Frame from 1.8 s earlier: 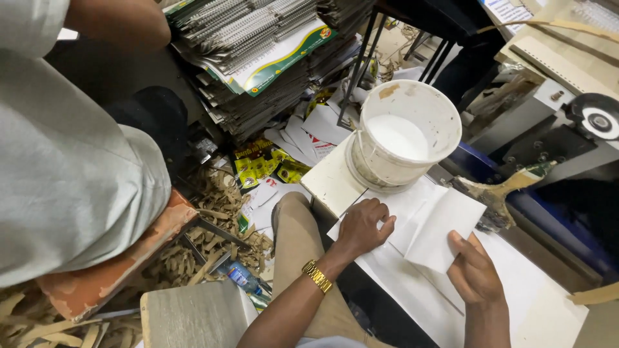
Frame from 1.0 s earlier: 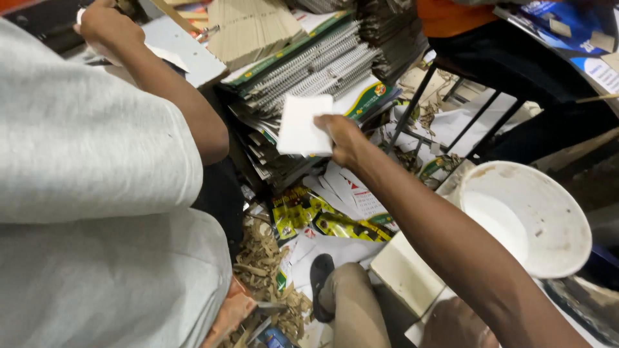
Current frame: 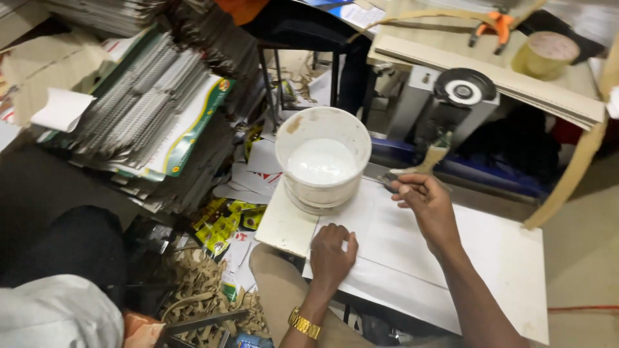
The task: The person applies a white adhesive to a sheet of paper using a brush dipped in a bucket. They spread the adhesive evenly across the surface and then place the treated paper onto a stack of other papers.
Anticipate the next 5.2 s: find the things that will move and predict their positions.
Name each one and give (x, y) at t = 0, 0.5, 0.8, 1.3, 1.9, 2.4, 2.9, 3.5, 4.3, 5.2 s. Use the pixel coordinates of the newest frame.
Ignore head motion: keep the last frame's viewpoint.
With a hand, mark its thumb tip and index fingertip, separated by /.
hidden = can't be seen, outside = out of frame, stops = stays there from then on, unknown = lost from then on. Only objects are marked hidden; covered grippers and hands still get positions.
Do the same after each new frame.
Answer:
wide wooden-handled glue brush: (422, 169) (413, 175) (415, 207) (431, 227) (495, 258) (421, 287) (406, 254) (413, 244) (506, 248) (420, 305)
left hand: (350, 235)/(346, 240) (358, 233)/(351, 242) (373, 241)/(352, 242) (376, 240)/(354, 240) (375, 241)/(356, 242) (374, 241)/(354, 241) (344, 222)/(351, 235) (343, 225)/(351, 238) (377, 236)/(354, 234) (375, 233)/(354, 236)
right hand: (400, 186)/(398, 180) (413, 183)/(428, 169) (411, 210)/(412, 195) (428, 218)/(438, 220) (489, 251)/(501, 251) (422, 287)/(419, 273) (413, 259)/(408, 246) (406, 250)/(408, 231) (500, 238)/(515, 243) (420, 297)/(408, 286)

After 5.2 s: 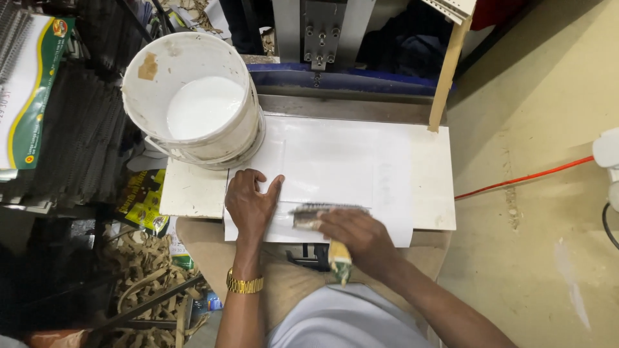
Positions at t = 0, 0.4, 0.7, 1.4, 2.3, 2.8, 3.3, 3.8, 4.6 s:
wide wooden-handled glue brush: (335, 234) (289, 220) (306, 143) (384, 157) (414, 134) (318, 98) stops
small white paper sheet: (327, 174) (327, 174) (327, 174) (327, 174) (327, 174) (327, 174) (330, 172) (320, 173) (299, 175)
left hand: (281, 176)/(262, 184) (232, 175)/(253, 186) (273, 176)/(258, 181) (286, 183)/(262, 184) (272, 179)/(262, 186) (260, 175)/(258, 184) stops
right hand: (332, 228)/(316, 222) (294, 215)/(282, 209) (296, 141)/(298, 130) (376, 154)/(386, 153) (401, 132)/(414, 130) (315, 105)/(324, 90) (381, 183)/(378, 172) (369, 179)/(350, 164) (300, 182)/(304, 159)

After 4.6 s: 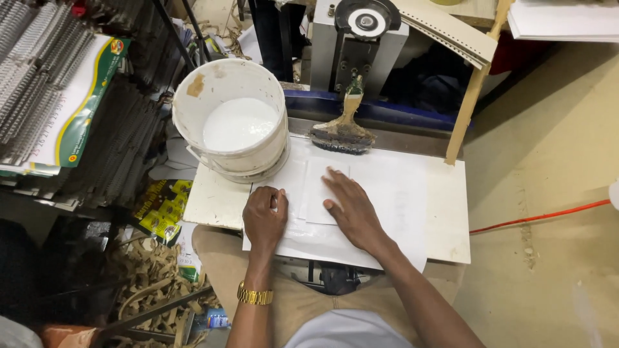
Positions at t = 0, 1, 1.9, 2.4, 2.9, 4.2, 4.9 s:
wide wooden-handled glue brush: (345, 124) (345, 124) (345, 124) (345, 124) (345, 124) (239, 104) (275, 124)
small white paper sheet: (325, 191) (279, 187) outside outside hidden hidden hidden
left hand: (279, 192)/(278, 201) (276, 192)/(275, 201) (218, 204)/(216, 213) outside (281, 188)/(281, 197) (285, 188)/(285, 200) (285, 190)/(285, 200)
right hand: (323, 199)/(326, 179) (304, 178)/(293, 174) outside outside (350, 119)/(357, 118) (231, 107)/(233, 100) (279, 131)/(275, 119)

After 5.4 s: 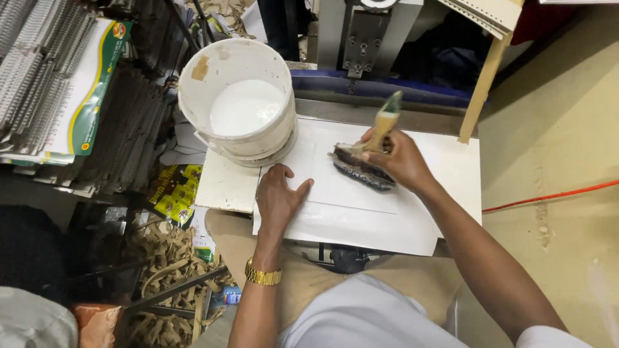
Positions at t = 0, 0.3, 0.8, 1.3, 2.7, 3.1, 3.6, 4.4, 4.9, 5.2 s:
wide wooden-handled glue brush: (370, 152) (358, 122) (371, 158) (379, 222) (335, 229) (348, 136) (444, 162) (361, 218) (354, 118) (353, 102)
left hand: (312, 181)/(291, 179) (312, 181)/(290, 178) (313, 180)/(292, 179) (314, 182)/(295, 184) (278, 168)/(290, 182) (316, 187)/(293, 185) (315, 185)/(294, 188) (308, 181)/(294, 192) (284, 170)/(285, 186) (281, 170)/(282, 186)
right hand: (361, 158)/(365, 136) (344, 131)/(350, 116) (366, 153)/(380, 147) (376, 222)/(370, 215) (332, 225)/(321, 216) (338, 139)/(343, 126) (432, 158)/(443, 153) (364, 216)/(357, 212) (347, 123)/(351, 113) (350, 107)/(356, 96)

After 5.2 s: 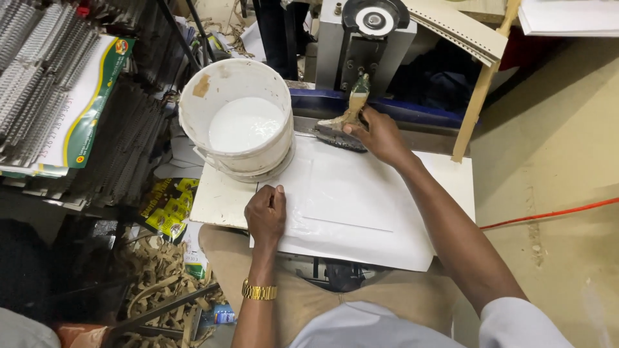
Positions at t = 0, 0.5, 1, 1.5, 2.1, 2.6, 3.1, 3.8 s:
small white paper sheet: (352, 194) (353, 196) (343, 192) (332, 190) (327, 187) (322, 184) (320, 191) (67, 117)
right hand: (345, 126)/(351, 115) (402, 210)/(399, 199) (386, 213)/(365, 192) (320, 222)/(320, 194) (336, 179)/(347, 169) (317, 188)/(319, 178) (316, 196)/(307, 189) (34, 112)/(48, 109)

